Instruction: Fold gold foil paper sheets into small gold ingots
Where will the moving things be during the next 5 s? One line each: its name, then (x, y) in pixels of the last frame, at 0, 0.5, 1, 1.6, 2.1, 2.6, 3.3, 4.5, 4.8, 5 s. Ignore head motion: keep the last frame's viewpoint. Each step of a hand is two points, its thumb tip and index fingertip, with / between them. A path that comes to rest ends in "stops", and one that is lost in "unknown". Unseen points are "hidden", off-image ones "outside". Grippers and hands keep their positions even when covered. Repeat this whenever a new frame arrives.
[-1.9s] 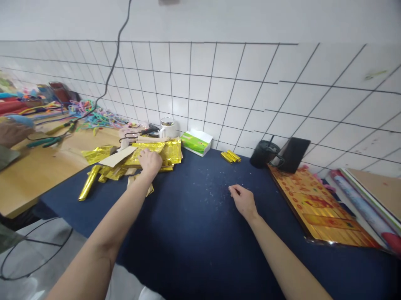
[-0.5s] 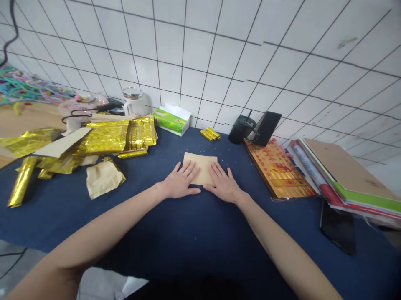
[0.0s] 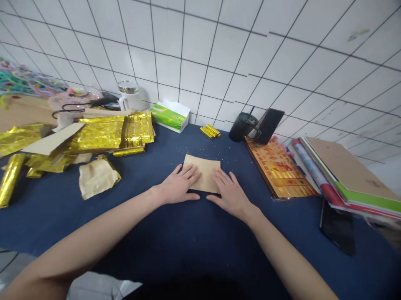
gold foil sheet with tan paper backing: (202, 173) (203, 171) (203, 174) (204, 176) (204, 176) (205, 175) (203, 176) (207, 176) (208, 176) (207, 182)
left hand: (199, 197)/(202, 174) (197, 192)/(200, 183) (194, 183)/(195, 186) (192, 180)/(193, 180) (190, 179)/(192, 178) (190, 179)/(193, 175) (195, 187)/(196, 184) (204, 200)/(203, 176) (204, 203)/(204, 175) (203, 194)/(207, 175)
right hand: (208, 195)/(209, 178) (214, 188)/(209, 188) (215, 182)/(212, 186) (214, 182)/(212, 182) (214, 182)/(212, 183) (214, 181)/(214, 181) (214, 186)/(208, 186) (206, 199)/(197, 192) (195, 214)/(198, 195) (192, 222)/(193, 203)

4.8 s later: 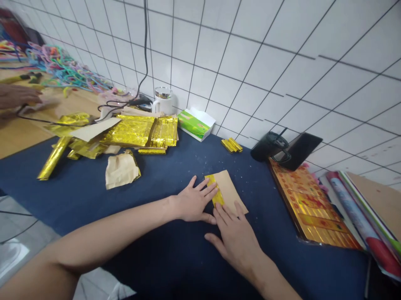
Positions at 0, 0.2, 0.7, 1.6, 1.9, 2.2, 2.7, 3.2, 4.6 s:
gold foil sheet with tan paper backing: (225, 194) (224, 201) (220, 207) (226, 213) (226, 211) (226, 206) (225, 207) stops
left hand: (217, 224)/(220, 191) (217, 213)/(223, 193) (210, 206)/(225, 199) (231, 224)/(215, 212) (233, 235)/(217, 213) (218, 217)/(215, 214) (215, 214)/(214, 212) (215, 220)/(216, 214) (216, 229)/(219, 208)
right hand: (205, 234)/(210, 213) (202, 242)/(204, 220) (216, 236)/(206, 219) (241, 218)/(231, 219) (240, 220)/(230, 219) (241, 217)/(235, 215) (238, 206)/(237, 210) (238, 208)/(235, 208) (238, 208)/(234, 203)

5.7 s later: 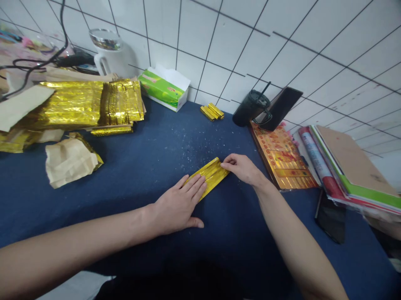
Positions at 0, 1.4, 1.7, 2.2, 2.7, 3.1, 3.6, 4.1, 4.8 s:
gold foil sheet with tan paper backing: (207, 178) (206, 174) (204, 174) (202, 175) (202, 175) (201, 175) (202, 175) (204, 170) (202, 175)
right hand: (221, 165)/(223, 165) (208, 155)/(210, 157) (208, 155)/(209, 155) (202, 175)/(203, 156) (202, 175)/(202, 156) unknown

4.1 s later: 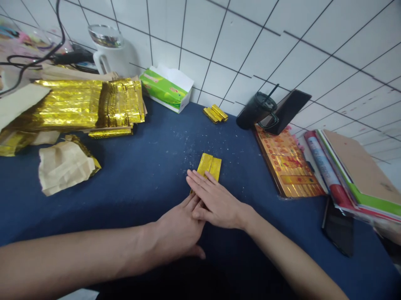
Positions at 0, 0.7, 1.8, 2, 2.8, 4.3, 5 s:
left hand: (207, 257)/(211, 203) (209, 252)/(210, 202) (208, 243)/(212, 193) (208, 243)/(212, 193) (208, 243)/(211, 193) (208, 248)/(211, 192) (196, 256)/(211, 203)
right hand: (190, 217)/(185, 180) (195, 166)/(193, 147) (217, 176)/(220, 155) (222, 164)/(219, 155) (216, 161)/(220, 166) (198, 193)/(195, 163) (199, 183)/(196, 157)

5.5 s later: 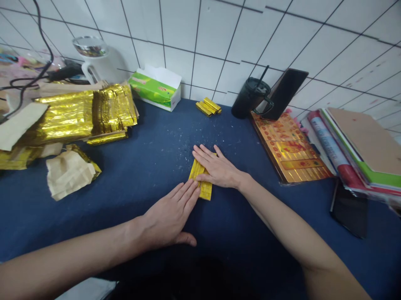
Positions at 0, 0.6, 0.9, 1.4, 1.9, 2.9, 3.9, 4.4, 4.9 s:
left hand: (198, 248)/(201, 191) (201, 244)/(199, 191) (206, 245)/(208, 192) (205, 246)/(204, 194) (205, 245)/(204, 194) (205, 250)/(207, 196) (205, 250)/(207, 197) (207, 253)/(208, 196) (206, 255)/(211, 197)

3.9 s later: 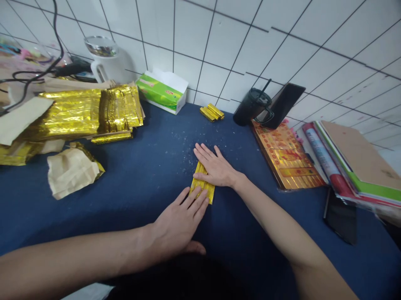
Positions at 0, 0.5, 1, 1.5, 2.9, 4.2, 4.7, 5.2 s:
left hand: (207, 254)/(209, 200) (210, 257)/(211, 199) (208, 259)/(213, 201) (208, 259)/(212, 199) (203, 252)/(217, 194) (202, 259)/(218, 201) (201, 229)/(213, 189) (204, 224)/(213, 185)
right hand: (193, 176)/(192, 150) (193, 178)/(192, 150) (194, 206)/(188, 167) (193, 184)/(188, 159) (191, 169)/(190, 147) (189, 160)/(188, 142) (190, 159)/(190, 139) (222, 201)/(211, 197)

